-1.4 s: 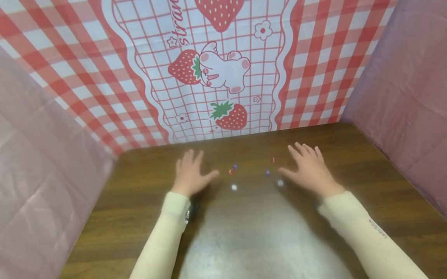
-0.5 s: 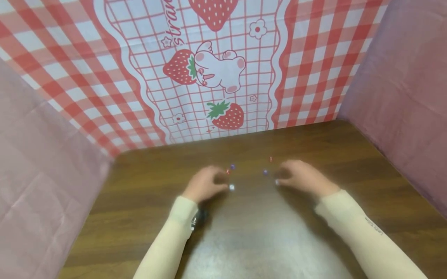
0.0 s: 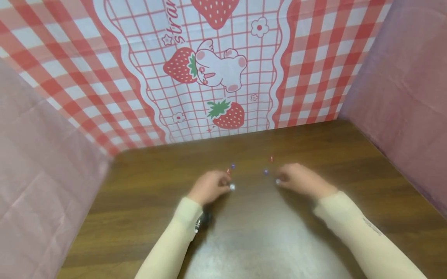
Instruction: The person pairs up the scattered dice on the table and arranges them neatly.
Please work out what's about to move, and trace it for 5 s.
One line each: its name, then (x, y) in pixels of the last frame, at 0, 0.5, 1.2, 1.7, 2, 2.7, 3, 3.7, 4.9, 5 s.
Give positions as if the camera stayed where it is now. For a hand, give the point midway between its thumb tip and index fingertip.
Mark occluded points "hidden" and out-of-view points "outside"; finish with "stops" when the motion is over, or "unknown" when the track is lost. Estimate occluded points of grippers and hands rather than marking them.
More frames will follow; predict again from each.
white die: (233, 187) (233, 187) (232, 191) (233, 195) (234, 196) (236, 198) (236, 198) (237, 198) (241, 202) (241, 202)
white die: (278, 181) (278, 181) (279, 185) (279, 188) (277, 191) (275, 194) (273, 194) (273, 194) (266, 199) (266, 199)
left hand: (236, 184) (238, 186) (237, 193) (238, 197) (238, 198) (240, 199) (240, 199) (242, 200) (245, 203) (245, 203)
right hand: (281, 182) (281, 182) (283, 187) (283, 190) (282, 192) (279, 195) (278, 195) (278, 196) (271, 199) (270, 200)

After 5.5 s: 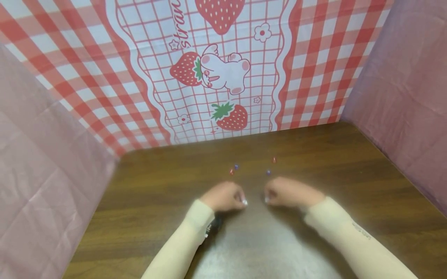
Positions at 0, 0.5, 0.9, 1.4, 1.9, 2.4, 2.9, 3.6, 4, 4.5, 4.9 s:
white die: (245, 202) (245, 204) (246, 204) (245, 202) (244, 206) (246, 210) (248, 210) (251, 213) stops
white die: (267, 200) (264, 201) (265, 201) (265, 199) (266, 203) (265, 206) (262, 209) (258, 213) stops
left hand: (248, 203) (249, 205) (249, 204) (248, 203) (248, 207) (250, 211) (250, 212) (255, 215) stops
right hand: (271, 200) (269, 201) (270, 201) (270, 200) (271, 203) (270, 206) (268, 208) (266, 211) (262, 214) stops

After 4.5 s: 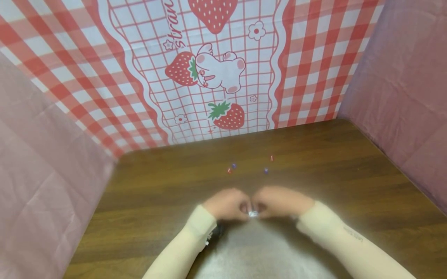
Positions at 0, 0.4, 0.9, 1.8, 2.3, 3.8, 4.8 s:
red die: (272, 158) (272, 158) (272, 158) (271, 158) (271, 158) (269, 158) (265, 166)
left hand: (255, 215) (255, 215) (252, 214) (231, 172) (231, 169) (238, 170) (242, 172)
right hand: (260, 213) (260, 213) (263, 213) (273, 171) (276, 160) (272, 161) (267, 167)

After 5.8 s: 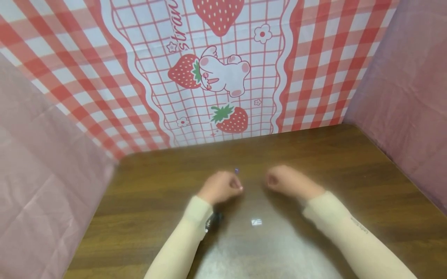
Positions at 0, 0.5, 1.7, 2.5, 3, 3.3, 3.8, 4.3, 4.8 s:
red die: (242, 188) (244, 192) (246, 194) (250, 194) stops
red die: (267, 184) (265, 188) (262, 190) (258, 192) (256, 194) stops
left hand: (245, 189) (247, 192) (251, 195) (255, 195) (256, 194) (257, 195) (257, 195) (247, 175) (239, 168)
right hand: (271, 185) (270, 189) (267, 192) (261, 194) (258, 196) (258, 195) (258, 196) (272, 175) (275, 172)

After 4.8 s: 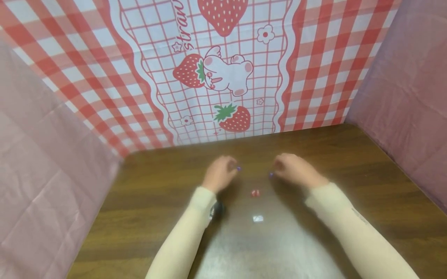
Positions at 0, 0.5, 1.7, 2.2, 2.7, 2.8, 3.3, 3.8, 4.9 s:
blue die: (240, 168) (238, 168) (237, 170) (238, 169) (241, 171) (243, 175) (246, 178) (248, 180) (252, 176)
blue die: (271, 174) (271, 174) (270, 173) (270, 170) (268, 172) (266, 173) (263, 176) (261, 177) (255, 176)
left hand: (241, 166) (242, 168) (241, 170) (242, 169) (245, 172) (246, 174) (249, 178) (252, 179) (257, 176)
right hand: (277, 170) (276, 173) (274, 173) (274, 170) (272, 172) (271, 173) (267, 176) (264, 177) (259, 176)

